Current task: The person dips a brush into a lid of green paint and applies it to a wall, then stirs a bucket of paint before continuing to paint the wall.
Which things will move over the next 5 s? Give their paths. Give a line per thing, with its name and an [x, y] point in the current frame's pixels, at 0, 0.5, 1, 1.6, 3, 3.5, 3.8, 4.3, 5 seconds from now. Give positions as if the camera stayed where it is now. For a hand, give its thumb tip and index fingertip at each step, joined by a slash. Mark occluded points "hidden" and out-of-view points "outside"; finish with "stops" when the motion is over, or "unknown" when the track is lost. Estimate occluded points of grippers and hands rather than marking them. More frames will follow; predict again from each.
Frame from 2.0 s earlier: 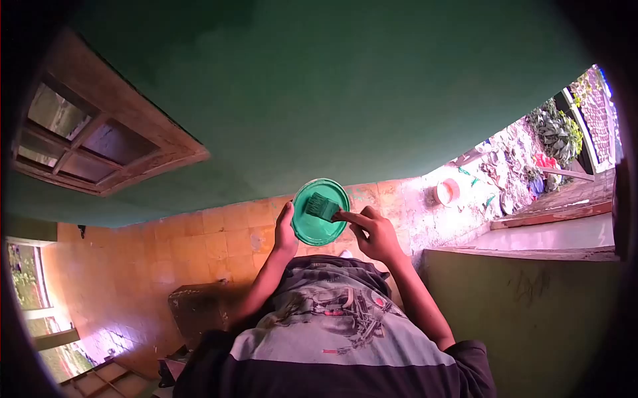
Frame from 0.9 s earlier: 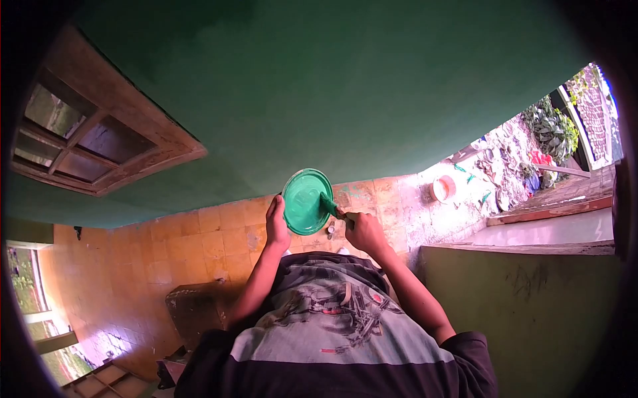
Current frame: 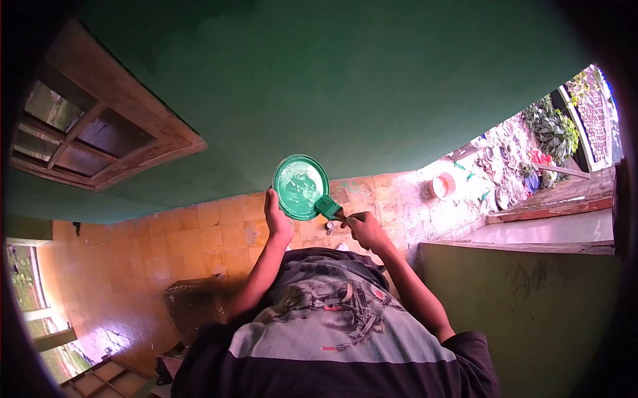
round green paint lid: [301, 187] [300, 182] [304, 184] [314, 193] [311, 193] [307, 187] [309, 194] [304, 196] [293, 201]
paintbrush with orange handle: [339, 215] [322, 221] [319, 207] [339, 194] [339, 205] [344, 202] [348, 136] hidden outside
left hand: [270, 189]/[280, 182] [270, 188]/[279, 181] [272, 189]/[279, 182] [281, 192]/[293, 185] [282, 191]/[291, 187] [274, 190]/[282, 183] [277, 195]/[284, 187] [271, 198]/[280, 189] [259, 204]/[274, 195]
right hand: [351, 219]/[345, 228] [336, 224]/[328, 233] [336, 213]/[323, 221] [350, 207]/[350, 204] [352, 208]/[351, 213] [357, 205]/[356, 208] [360, 150]/[353, 156] unknown

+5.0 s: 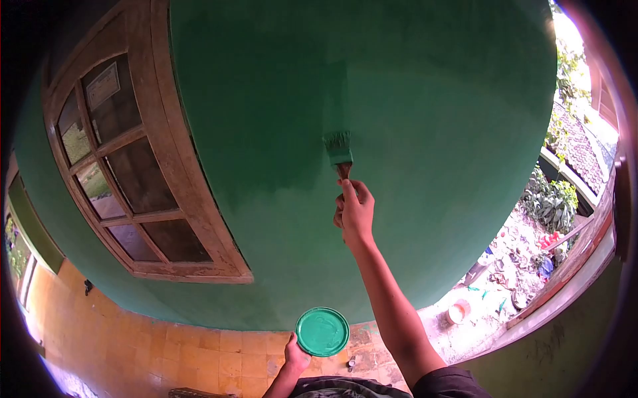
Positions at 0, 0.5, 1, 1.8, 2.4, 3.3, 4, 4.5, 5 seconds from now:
paintbrush with orange handle: [344, 168] [340, 219] [340, 143] [343, 144] [350, 43] [341, 39] [340, 175] [324, 109] [337, 115]
right hand: [346, 180]/[339, 183] [343, 228]/[335, 227] [345, 151]/[334, 152] [358, 166]/[343, 151] [378, 60]/[360, 48] [365, 59]/[367, 58] [367, 174]/[363, 176] [349, 131]/[336, 118] [357, 137]/[354, 128]

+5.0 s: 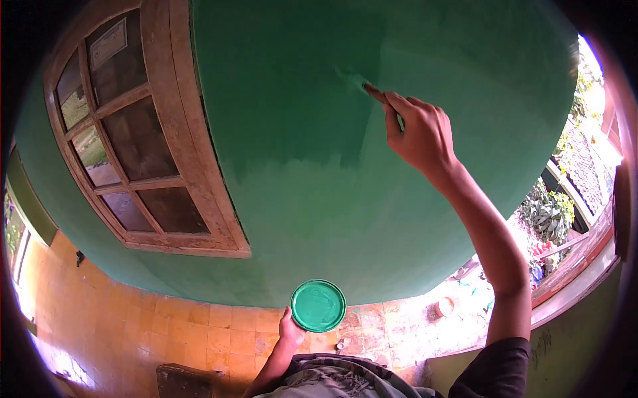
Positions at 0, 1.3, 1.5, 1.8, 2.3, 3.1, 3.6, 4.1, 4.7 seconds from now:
round green paint lid: [318, 305] [316, 306] [318, 306] [319, 306] [322, 308] [332, 310] [335, 308] [331, 312] [329, 312]
paintbrush with orange handle: [371, 90] [417, 89] [409, 90] [395, 96] [382, 113] [404, 112] [381, 157] [379, 151] [384, 103]
left hand: [287, 305]/[300, 300] [285, 305]/[299, 300] [287, 303]/[301, 298] [288, 304]/[302, 299] [291, 308]/[302, 302] [302, 308]/[317, 303] [303, 306]/[319, 301] [299, 306]/[317, 301] [297, 303]/[315, 299]
right hand: [389, 116]/[386, 106] [435, 102]/[436, 95] [430, 98]/[429, 83] [411, 102]/[413, 80] [396, 118]/[391, 109] [418, 123]/[409, 120] [398, 164]/[395, 164] [387, 173]/[386, 172] [393, 131]/[392, 129]

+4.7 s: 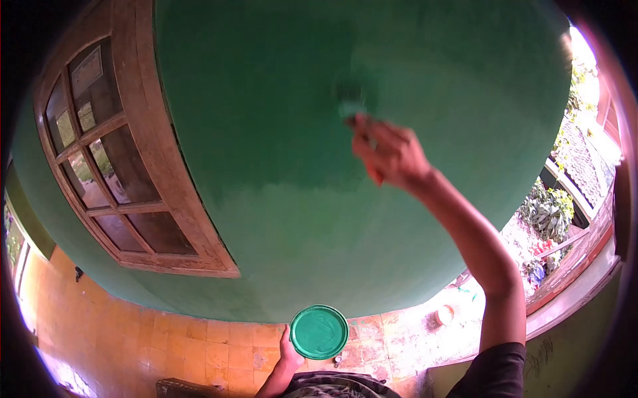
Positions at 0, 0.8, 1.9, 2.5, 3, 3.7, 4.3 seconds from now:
paintbrush with orange handle: [355, 120] [357, 116] [366, 70] [381, 111] [394, 96] [390, 137] [376, 173]
right hand: [368, 150]/[365, 149] [373, 124]/[369, 120] [388, 79]/[382, 76] [400, 120]/[396, 121] [411, 106]/[410, 109] [407, 152]/[403, 152] [387, 191]/[385, 193]

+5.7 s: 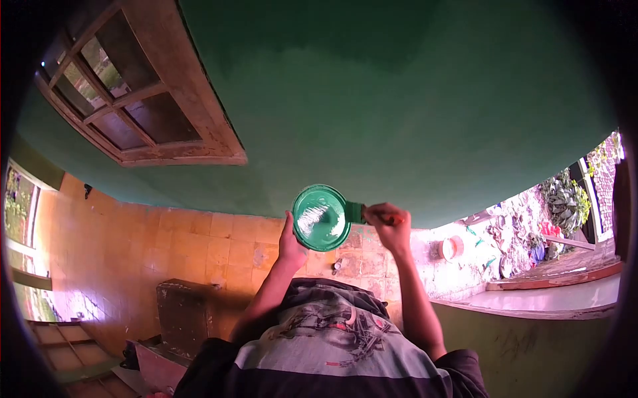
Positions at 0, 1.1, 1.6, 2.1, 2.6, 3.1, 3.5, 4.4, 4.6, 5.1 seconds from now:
round green paint lid: [321, 218] [328, 224] [329, 227] [324, 224] [323, 217] [321, 218] [321, 220] [323, 216] [323, 217] [330, 239]
paintbrush with orange handle: [367, 214] [327, 242] [359, 218] [343, 229] [335, 242] [346, 245] [356, 218] [362, 234] [363, 235] [432, 100]
left hand: [286, 211]/[307, 207] [301, 212]/[318, 212] [299, 210]/[318, 212] [295, 210]/[314, 211] [291, 209]/[312, 207] [289, 207]/[312, 207] [289, 208]/[310, 209] [294, 210]/[309, 204] [295, 211]/[310, 206] [299, 231]/[317, 226]
right hand: [370, 213]/[369, 210] [334, 253]/[326, 240] [358, 224]/[357, 218] [347, 229]/[347, 227] [339, 241]/[340, 240] [353, 249]/[352, 247] [360, 222]/[358, 219] [367, 231]/[368, 232] [372, 228]/[374, 230] [442, 117]/[436, 107]

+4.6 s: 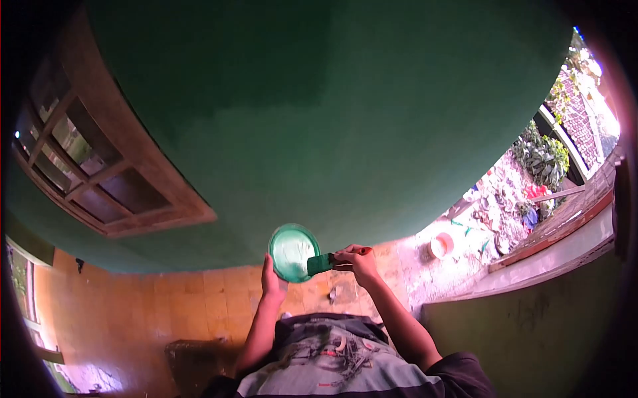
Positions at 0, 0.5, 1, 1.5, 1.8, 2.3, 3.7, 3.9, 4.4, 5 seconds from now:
round green paint lid: [294, 253] [307, 271] [304, 275] [304, 273] [301, 274] [296, 273] [299, 271] stops
paintbrush with orange handle: [333, 261] [345, 121] [359, 60] [352, 76] [341, 87] [356, 76] [379, 49] [374, 6] [341, 33] [338, 60]
left hand: [266, 253]/[280, 246] [275, 270]/[292, 262] [272, 275]/[290, 267] [271, 270]/[289, 263] [269, 271]/[286, 264] [265, 270]/[283, 263] [268, 266]/[285, 260] stops
right hand: [339, 252]/[342, 253] [361, 132]/[350, 126] [370, 86]/[363, 79] [363, 92]/[352, 89] [351, 99]/[343, 96] [360, 94]/[355, 91] [392, 63]/[385, 61] [389, 36]/[380, 28] [364, 39]/[352, 36] [363, 66]/[357, 65]

